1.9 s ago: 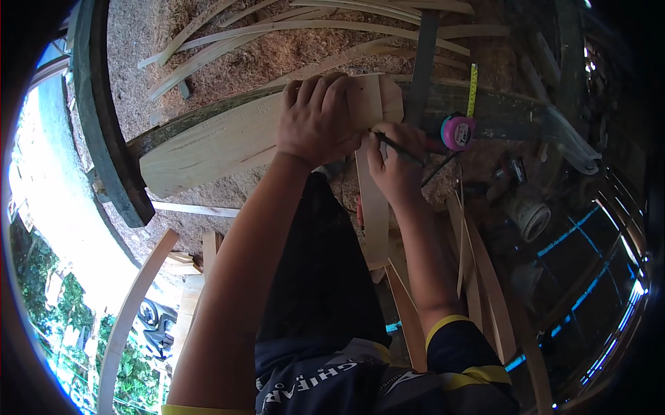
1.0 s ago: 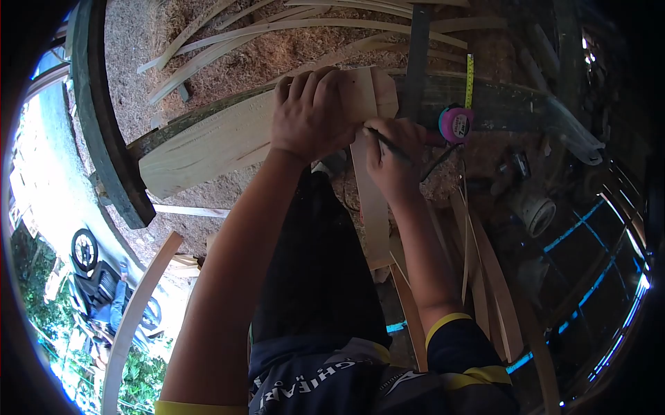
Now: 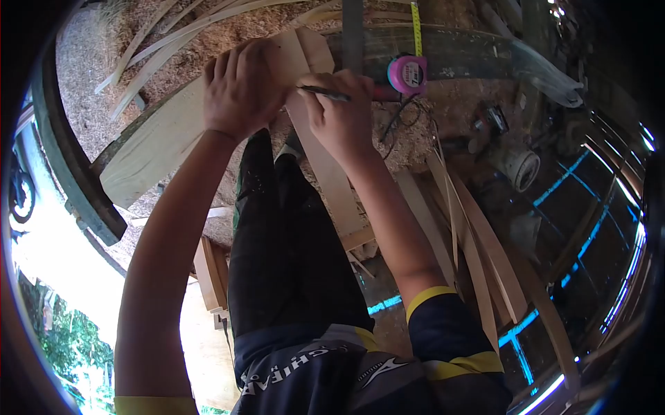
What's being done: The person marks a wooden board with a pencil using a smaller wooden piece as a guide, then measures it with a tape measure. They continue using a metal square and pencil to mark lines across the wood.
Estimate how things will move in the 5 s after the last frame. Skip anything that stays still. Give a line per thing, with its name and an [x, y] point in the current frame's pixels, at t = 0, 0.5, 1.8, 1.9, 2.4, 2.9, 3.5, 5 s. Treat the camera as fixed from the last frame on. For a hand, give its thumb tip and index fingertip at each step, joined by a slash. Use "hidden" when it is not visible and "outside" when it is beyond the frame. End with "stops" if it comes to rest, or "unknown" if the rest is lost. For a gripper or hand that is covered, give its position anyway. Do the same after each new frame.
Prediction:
dark pencil: [324, 92] [317, 90] [318, 100] [329, 86] [411, 75] [379, 48] [318, 50] [308, 47]
short flat wooden strip: [325, 156] [320, 152] [320, 145] [317, 144] [317, 139] [315, 136] [313, 140] [310, 140]
right hand: [304, 91]/[303, 86] [301, 93]/[300, 86] [299, 94]/[297, 87] [305, 89]/[304, 83] [368, 63]/[368, 61] [326, 46]/[329, 41] [283, 50]/[286, 42] [282, 48]/[279, 42]

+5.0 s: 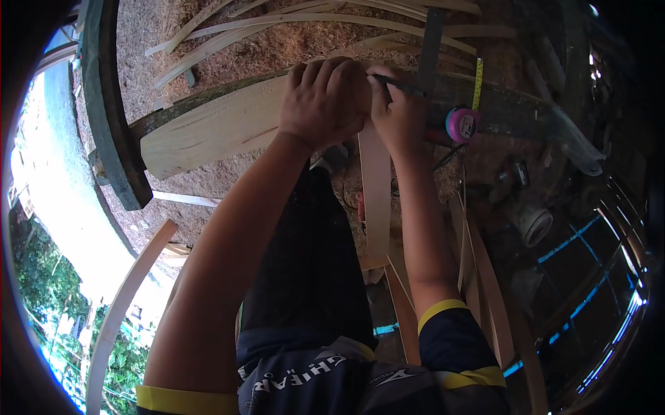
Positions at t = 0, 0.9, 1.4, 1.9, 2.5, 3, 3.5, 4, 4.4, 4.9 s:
dark pencil: [398, 84] [377, 185] [404, 210] [447, 208] [504, 140] [505, 132] [515, 125] [517, 119] stops
short flat wooden strip: [375, 166] [374, 150] [423, 174] [468, 178] [512, 121] [509, 106] [503, 112] stops
pink and teal tape measure: [461, 124] [461, 124] [461, 124] [461, 124] [461, 124] [461, 124] [461, 124] [466, 122] [482, 145] [508, 138]
left hand: [358, 113]/[354, 61] [361, 116]/[354, 62] [349, 107]/[348, 61] [355, 109]/[356, 62] [439, 75]/[425, 55] [458, 106]/[453, 95] [450, 115]/[454, 105] [450, 105]/[452, 96] [489, 133]/[486, 113] [520, 127]/[521, 101]
right hand: [374, 77]/[373, 70] [378, 157]/[389, 150] [405, 186]/[430, 180] [458, 185]/[478, 182] [516, 118]/[530, 116] [517, 111]/[529, 104] [528, 124]/[536, 104] [465, 119]/[491, 114] [512, 140]/[502, 130] [539, 138]/[529, 125]

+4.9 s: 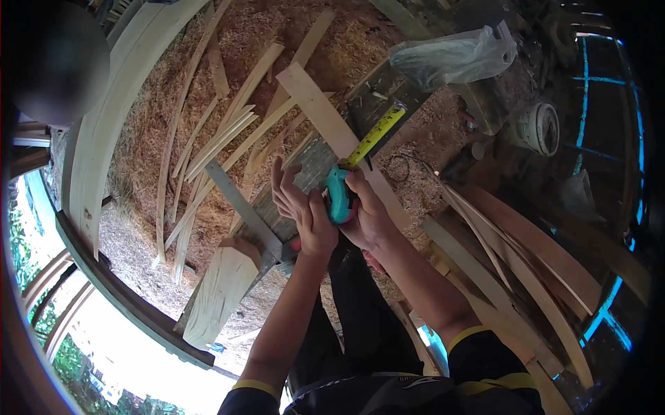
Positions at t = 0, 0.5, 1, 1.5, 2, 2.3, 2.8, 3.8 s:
pink and teal tape measure: [339, 194] [347, 168] [345, 178] [342, 185] [381, 119] stops
left hand: [317, 194]/[297, 167] [333, 161]/[320, 141] [331, 168]/[320, 142] [324, 176]/[323, 152] [285, 191]/[287, 167] [233, 249]/[247, 213] [195, 338]/[201, 306] [264, 323]/[262, 317]
right hand: [349, 171]/[338, 163] [364, 149]/[345, 141] [355, 150]/[337, 151] [345, 176]/[335, 166] [363, 124]/[389, 99] [354, 144]/[376, 114] [294, 251]/[280, 245] [368, 280]/[379, 270]

